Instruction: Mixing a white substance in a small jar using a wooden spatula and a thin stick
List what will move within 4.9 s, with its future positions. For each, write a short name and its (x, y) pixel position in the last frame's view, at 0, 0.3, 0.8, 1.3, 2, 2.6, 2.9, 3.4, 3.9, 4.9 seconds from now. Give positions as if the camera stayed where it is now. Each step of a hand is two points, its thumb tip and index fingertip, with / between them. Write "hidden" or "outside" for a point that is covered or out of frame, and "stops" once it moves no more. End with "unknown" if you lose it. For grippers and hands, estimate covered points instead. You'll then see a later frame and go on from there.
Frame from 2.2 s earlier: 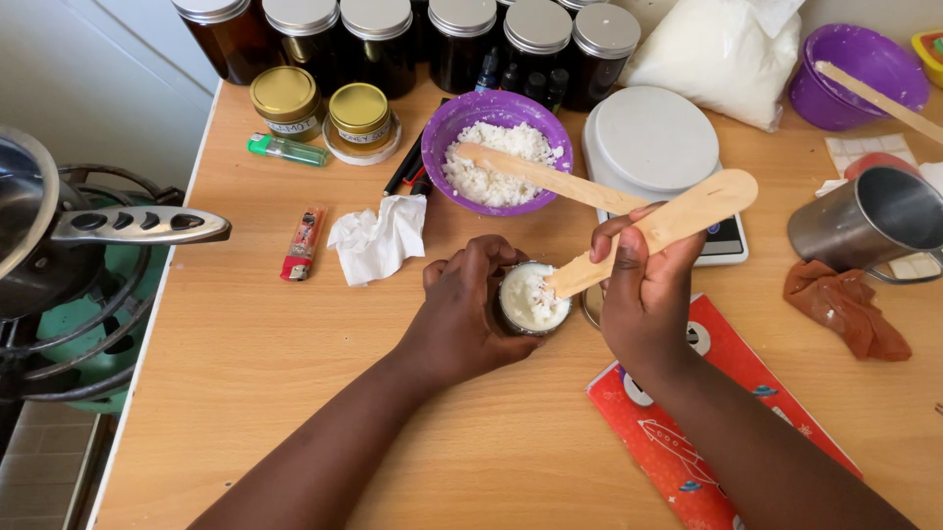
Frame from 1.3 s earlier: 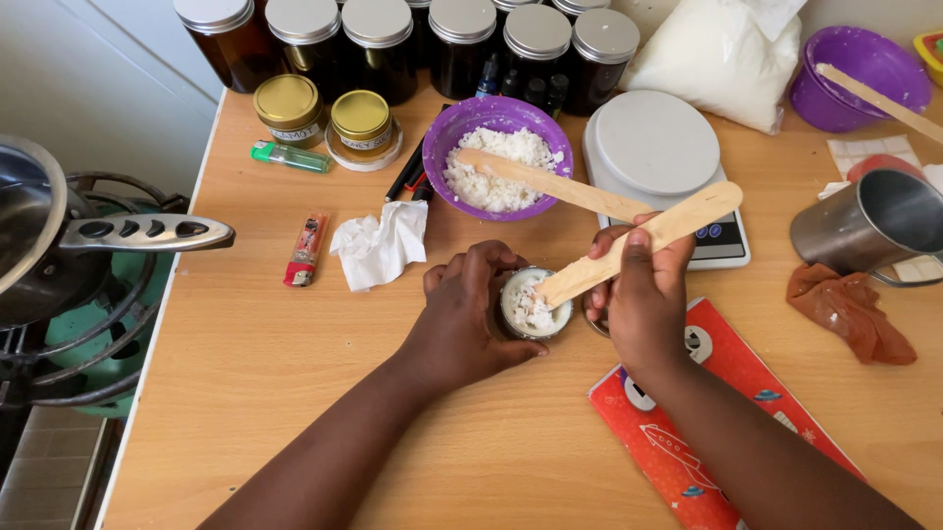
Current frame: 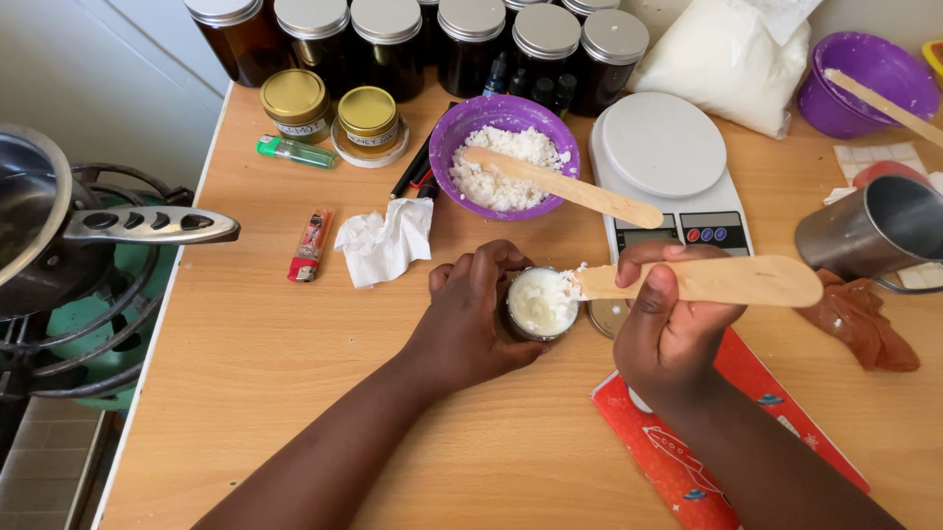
wooden spatula stick: (697, 280) (678, 259) (657, 236) (686, 262) (674, 316) (684, 285) (678, 267) (673, 244) (676, 245) (693, 245)
right hand: (663, 268)/(674, 253) (650, 258)/(659, 239) (642, 234)/(643, 220) (658, 264)/(666, 244) (637, 302)/(648, 289) (650, 275)/(657, 262) (648, 264)/(652, 251) (646, 247)/(650, 233) (648, 250)/(656, 230) (690, 247)/(685, 221)

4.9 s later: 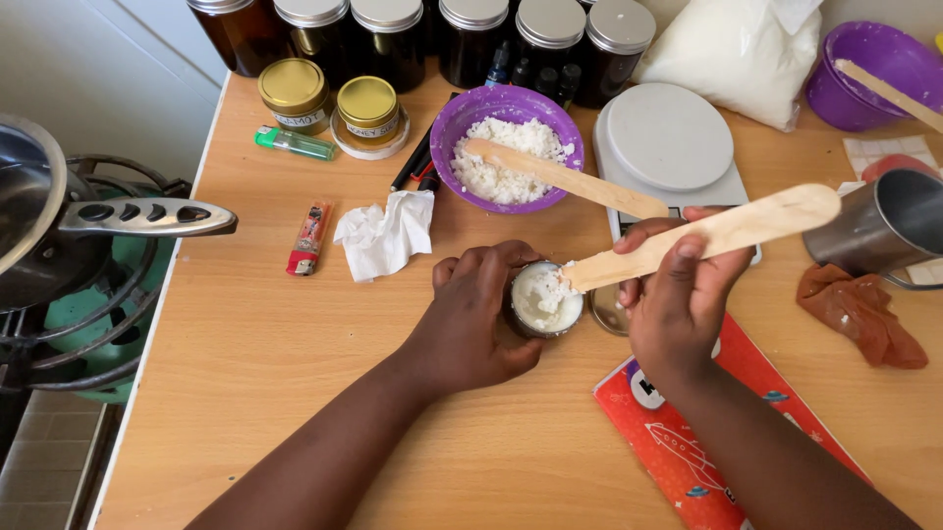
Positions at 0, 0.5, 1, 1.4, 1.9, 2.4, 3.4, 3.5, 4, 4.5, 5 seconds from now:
wooden spatula stick: (698, 238) (682, 295) (670, 249) (656, 225) (686, 232) (673, 302) (659, 230) (656, 234) (708, 256) (685, 322) (742, 247)
left hand: (540, 344)/(532, 259) (539, 342)/(528, 255) (538, 343)/(526, 257) (537, 347)/(523, 257) (538, 350)/(529, 258) (538, 347)/(522, 256) (542, 351)/(520, 260) (544, 352)/(518, 256) (544, 349)/(517, 244) (543, 349)/(525, 248) (546, 353)/(526, 256)
right hand: (695, 240)/(691, 214) (636, 282)/(649, 267) (637, 246)/(641, 232) (637, 224)/(639, 212) (675, 231)/(677, 213) (628, 287)/(637, 271) (642, 229)/(645, 215) (644, 231)/(646, 216) (673, 259)/(681, 238) (638, 300)/(649, 289) (700, 243)/(715, 234)

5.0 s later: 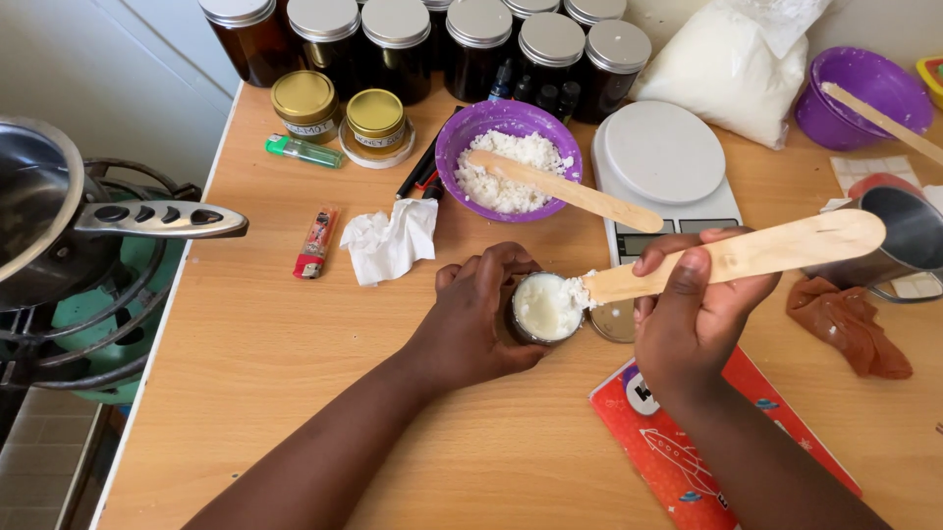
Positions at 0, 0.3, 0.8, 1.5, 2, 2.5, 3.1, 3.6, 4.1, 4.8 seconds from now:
wooden spatula stick: (732, 258) (684, 293) (667, 253) (677, 243) (723, 273) (674, 263) (661, 242) (699, 276) (702, 298) (665, 268)
right hand: (693, 254)/(708, 245) (644, 282)/(650, 266) (643, 253)/(640, 238) (666, 241)/(669, 225) (670, 268)/(687, 245) (640, 264)/(645, 245) (638, 247)/(642, 232) (646, 274)/(662, 250) (651, 284)/(661, 264) (629, 269)/(634, 249)

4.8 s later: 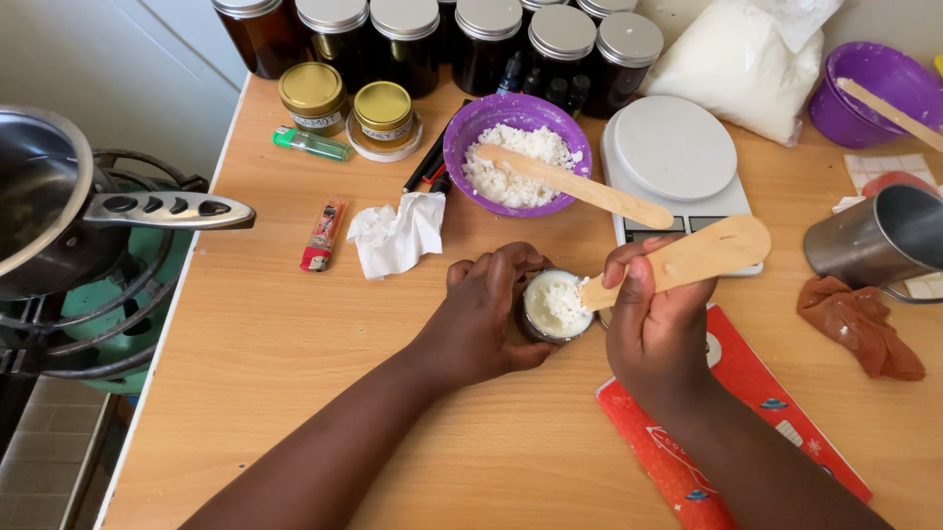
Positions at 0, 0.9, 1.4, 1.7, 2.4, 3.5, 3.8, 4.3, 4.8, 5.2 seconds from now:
wooden spatula stick: (676, 264) (710, 263) (690, 288) (667, 262) (705, 272) (674, 238) (690, 284) (684, 316) (669, 224) (706, 281)
left hand: (548, 350)/(539, 261) (551, 356)/(534, 256) (550, 353)/(541, 262) (551, 352)/(542, 263) (555, 369)/(538, 255) (553, 358)/(537, 257) (552, 356)/(530, 255) stops
right hand: (639, 265)/(645, 244) (665, 263)/(677, 239) (645, 280)/(648, 263) (635, 263)/(637, 246) (655, 269)/(667, 244) (650, 247)/(650, 231) (638, 283)/(644, 260) (633, 297)/(639, 282) (642, 235)/(639, 225) (650, 278)/(658, 255)

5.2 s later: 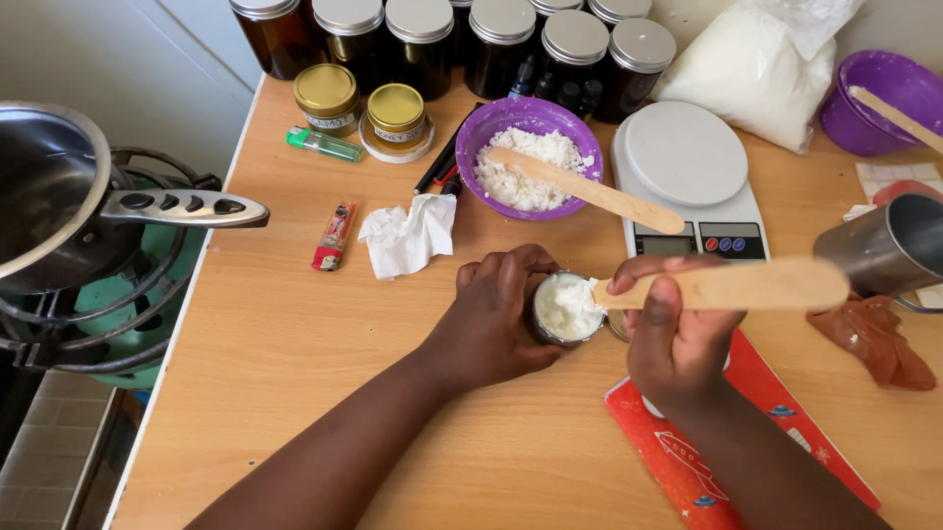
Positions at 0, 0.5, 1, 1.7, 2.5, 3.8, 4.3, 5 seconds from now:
wooden spatula stick: (718, 287) (735, 303) (683, 304) (689, 239) (702, 260) (693, 305) (675, 248) (685, 308)
right hand: (661, 283)/(669, 260) (673, 291)/(676, 278) (639, 288)/(640, 278) (666, 246)/(656, 237) (733, 267)/(712, 226) (679, 295)/(714, 295) (702, 226)/(704, 212) (671, 300)/(706, 288)

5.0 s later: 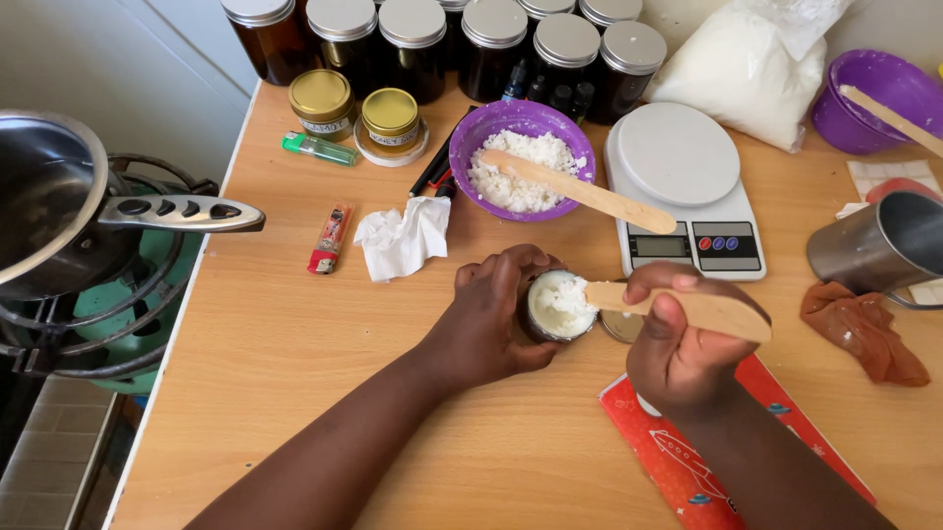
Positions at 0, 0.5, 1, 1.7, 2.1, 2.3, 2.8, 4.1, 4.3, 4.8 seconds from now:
wooden spatula stick: (678, 306) (678, 248) (685, 244) (651, 223) (531, 258) (515, 245) (495, 235) (449, 237) stops
small jar of white wax: (560, 306) (559, 305) (562, 307) (561, 309) (561, 309) (561, 309) (556, 306) (543, 330) stops
left hand: (553, 348)/(546, 264) (552, 349)/(543, 265) (560, 357)/(542, 262) (539, 288)/(507, 243) (548, 298)/(529, 228) (536, 287)/(530, 219) (500, 267)/(490, 193) (469, 244)/(457, 233) stops
right hand: (664, 298)/(698, 285) (683, 229)/(689, 217) (709, 224)/(710, 212) (685, 230)/(695, 223) (555, 356)/(557, 242) (603, 359)/(592, 233) (577, 286)/(556, 259) (554, 271)/(536, 289) (584, 266)/(558, 277) (568, 278)/(556, 285)

